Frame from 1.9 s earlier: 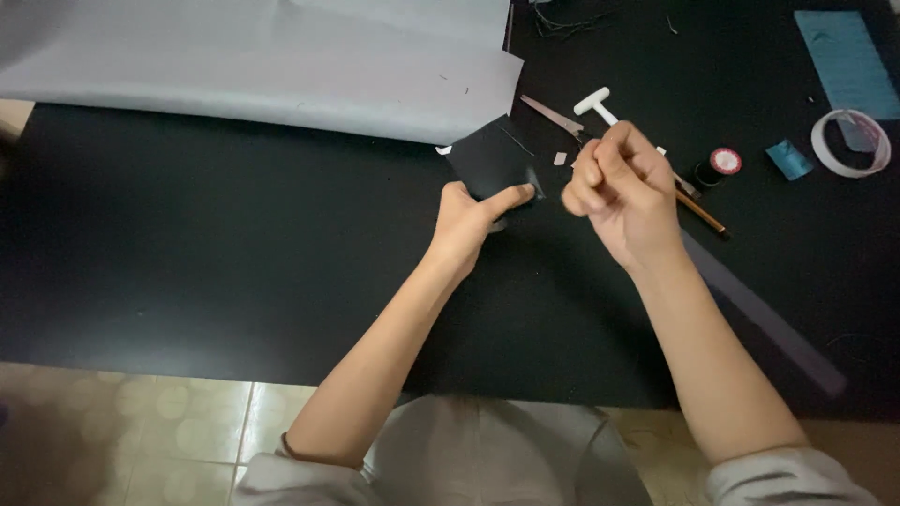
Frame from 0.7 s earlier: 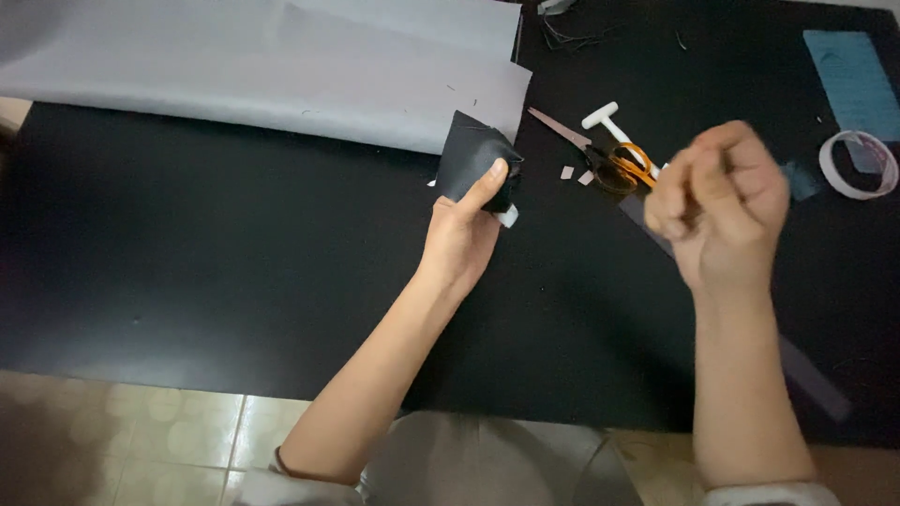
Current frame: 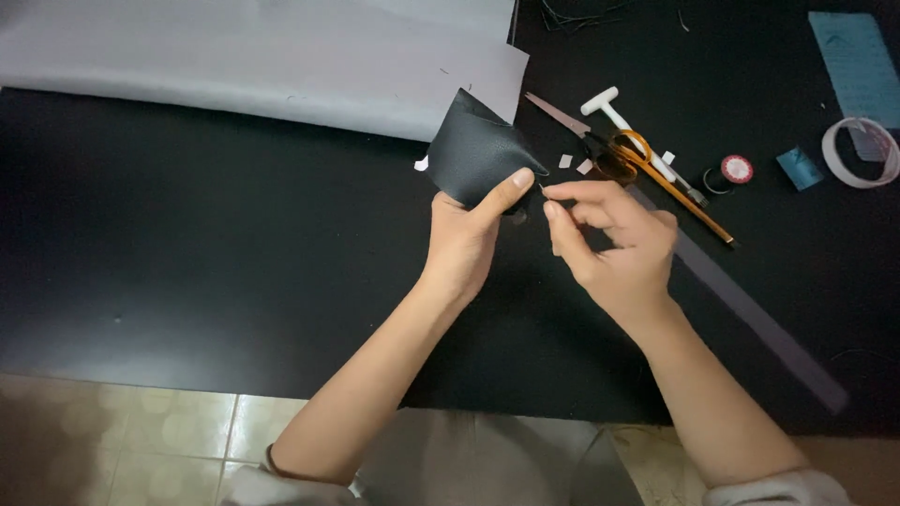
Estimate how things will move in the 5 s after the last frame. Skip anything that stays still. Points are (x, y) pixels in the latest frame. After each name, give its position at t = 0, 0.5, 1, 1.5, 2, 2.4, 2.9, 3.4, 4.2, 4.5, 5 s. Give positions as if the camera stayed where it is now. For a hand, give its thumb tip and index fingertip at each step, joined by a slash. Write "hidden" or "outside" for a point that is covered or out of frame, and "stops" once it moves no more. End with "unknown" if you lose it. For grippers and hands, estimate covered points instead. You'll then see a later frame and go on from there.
black fabric pouch: (478, 150) (476, 152) (465, 158) (468, 162) (473, 165) (474, 163) (475, 163) (458, 149) (467, 163) (476, 167) (464, 156)
left hand: (536, 179)/(520, 171) (535, 183)/(520, 168) (543, 190)/(528, 176) (542, 191)/(521, 167) (534, 182)/(515, 155) (533, 186)/(512, 159) (533, 184)/(513, 154) (525, 175)/(514, 161) (539, 189)/(519, 166) (541, 193)/(525, 170) (523, 177)/(511, 165)
right hand: (544, 202)/(545, 192) (543, 196)/(539, 193) (547, 205)/(533, 202) (548, 197)/(532, 203) (547, 190)/(530, 202) (542, 194)/(530, 199) (542, 192)/(531, 206) (541, 200)/(524, 191) (537, 199)/(523, 200) stops

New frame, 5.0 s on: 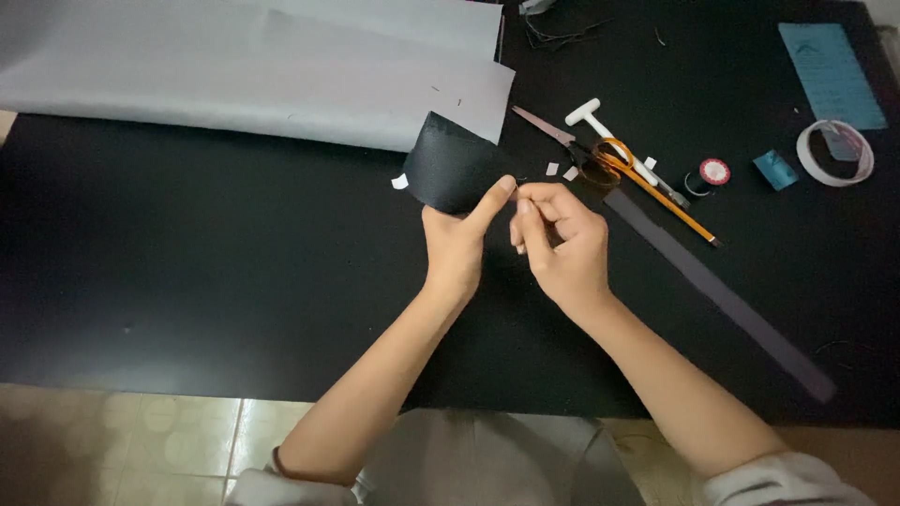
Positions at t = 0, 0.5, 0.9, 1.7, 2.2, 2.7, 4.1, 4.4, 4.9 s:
black fabric pouch: (454, 164) (466, 170) (463, 168) (468, 170) (465, 170) (473, 171) (465, 165) (466, 168) (471, 169)
left hand: (510, 182)/(499, 172) (504, 185)/(504, 193) (500, 186)/(496, 201) (504, 183)/(503, 204) (498, 186)/(500, 202) (507, 187)/(508, 204) (515, 182)/(507, 181) (516, 179)/(505, 188) (508, 184)/(504, 201)
right hand: (525, 201)/(511, 203) (517, 203)/(504, 202) (503, 208)/(493, 214) (511, 210)/(492, 213) (511, 208)/(491, 205) (521, 204)/(499, 217) (517, 204)/(497, 215) (517, 203)/(498, 212) (523, 203)/(503, 218)

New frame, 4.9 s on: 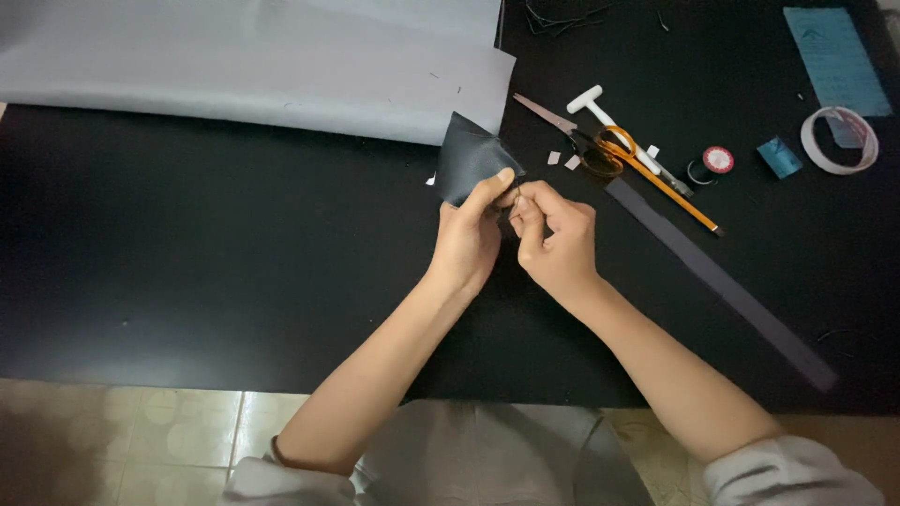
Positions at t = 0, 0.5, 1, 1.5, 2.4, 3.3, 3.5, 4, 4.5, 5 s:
black fabric pouch: (472, 159) (483, 171) (454, 158) (457, 159) (464, 148) (494, 169) stops
threaded sewing needle: (519, 191) (533, 196) (503, 181) (511, 176) (527, 165) (535, 205) (533, 210) hidden hidden hidden
left hand: (511, 174)/(506, 191) (526, 177)/(511, 196) (496, 162)/(479, 160) (512, 167)/(491, 158) (522, 173)/(502, 150) (533, 201)/(512, 199) (533, 204)/(511, 206) (539, 198)/(514, 204) (535, 203)/(513, 204) (533, 204)/(472, 209)
right hand: (526, 193)/(506, 208) (532, 195)/(509, 216) (500, 198)/(500, 201) (515, 199)/(514, 222) (562, 150)/(554, 140) (544, 179)/(549, 191) (535, 191)/(545, 200) (530, 182)/(543, 200) (624, 125)/(619, 157) (702, 99)/(705, 120)

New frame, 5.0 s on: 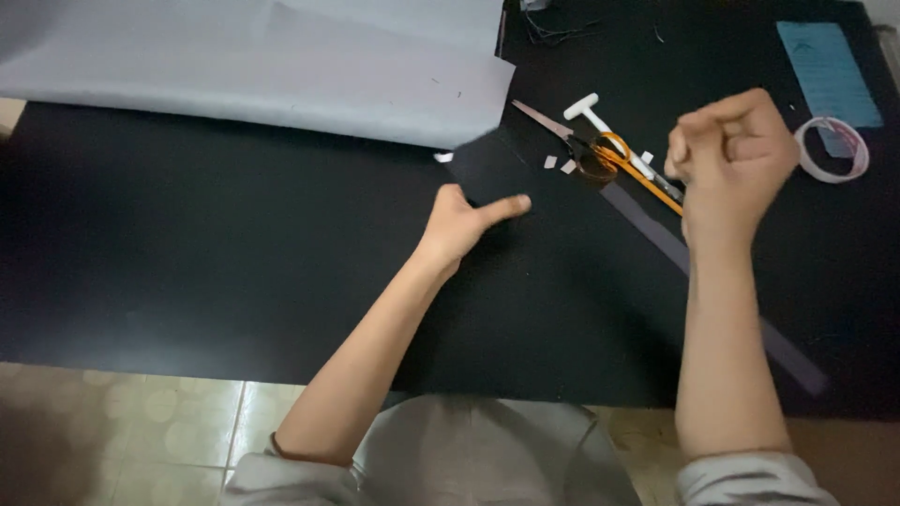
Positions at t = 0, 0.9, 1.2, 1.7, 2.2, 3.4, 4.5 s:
black fabric pouch: (488, 169) (460, 147) (462, 151) (457, 155) (471, 166) (475, 165) (441, 155)
threaded sewing needle: hidden (519, 172) (516, 175) (524, 179) hidden (525, 189) (495, 183)
left hand: (527, 204)/(468, 208) (505, 163)/(494, 161) (511, 170)/(496, 165) (516, 176)/(502, 166) (527, 181)/(512, 157) (518, 183)/(516, 178) (488, 165)/(463, 138)
right hand: (688, 105)/(690, 124) (520, 187)/(521, 177) (517, 186)/(517, 174) (528, 189)/(518, 191) (542, 184)/(525, 194) (531, 181)/(523, 199) (497, 198)/(493, 203)

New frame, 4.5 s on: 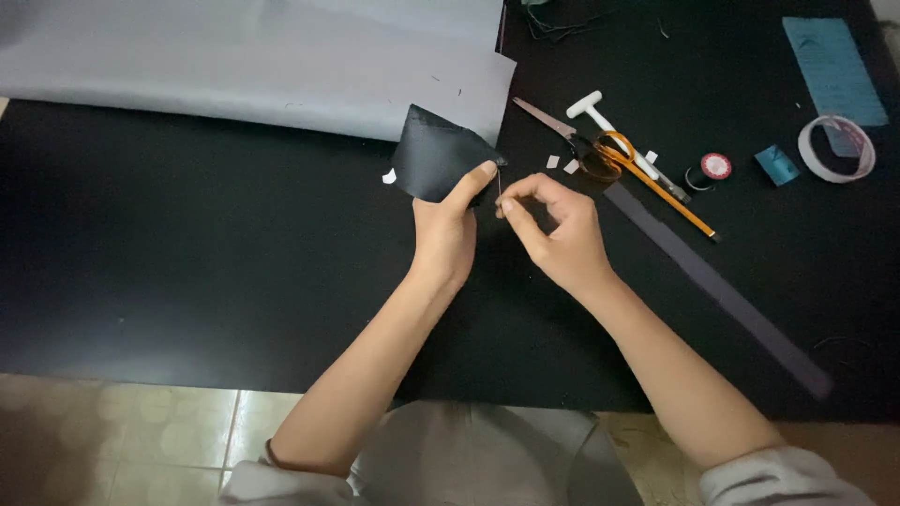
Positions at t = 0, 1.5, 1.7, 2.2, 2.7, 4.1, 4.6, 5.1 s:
black fabric pouch: (442, 155) (486, 165) (486, 164) (489, 168) (523, 190) (473, 157) (471, 157) (474, 165)
threaded sewing needle: (499, 186) (542, 189) (548, 185) hidden hidden (528, 177) (530, 180) (525, 189)
left hand: (490, 166)/(465, 137) (537, 196)/(509, 168) (539, 200)/(518, 176) (538, 208)/(512, 183) (552, 237)/(539, 190) (519, 176)/(502, 157) (522, 175)/(501, 150) (515, 186)/(507, 177)
right hand: (501, 201)/(497, 206) (548, 170)/(546, 176) (557, 159)/(553, 170) (611, 129)/(618, 143) (720, 107)/(739, 121) (534, 190)/(526, 189) stops

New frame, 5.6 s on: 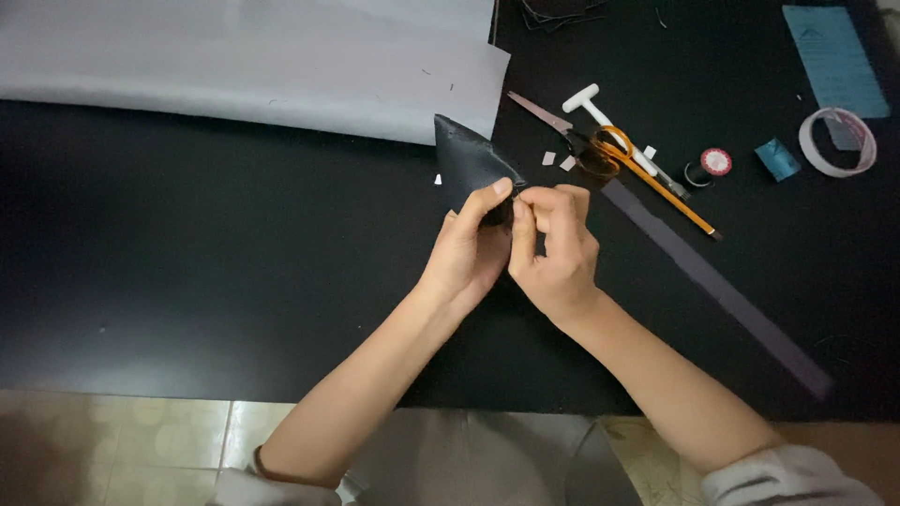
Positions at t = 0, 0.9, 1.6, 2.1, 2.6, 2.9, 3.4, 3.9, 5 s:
black fabric pouch: (472, 167) (467, 160) (473, 143) (498, 157) (506, 174) (514, 183) (462, 142) (449, 141) (448, 146)
left hand: (510, 188)/(507, 197) (521, 182)/(503, 158) (528, 184)/(507, 199) (529, 203)/(510, 215) (530, 217)/(500, 231) (539, 228)/(518, 226) (504, 168)/(496, 188) (495, 154)/(492, 179) (510, 177)/(504, 167)
right hand: (521, 199)/(521, 193) (527, 177)/(534, 159) (529, 175)/(539, 171) (598, 137)/(589, 159) (685, 114)/(677, 119) (701, 109)/(693, 124) (632, 207)/(622, 188) (524, 188)/(519, 176) (520, 193)/(515, 190)

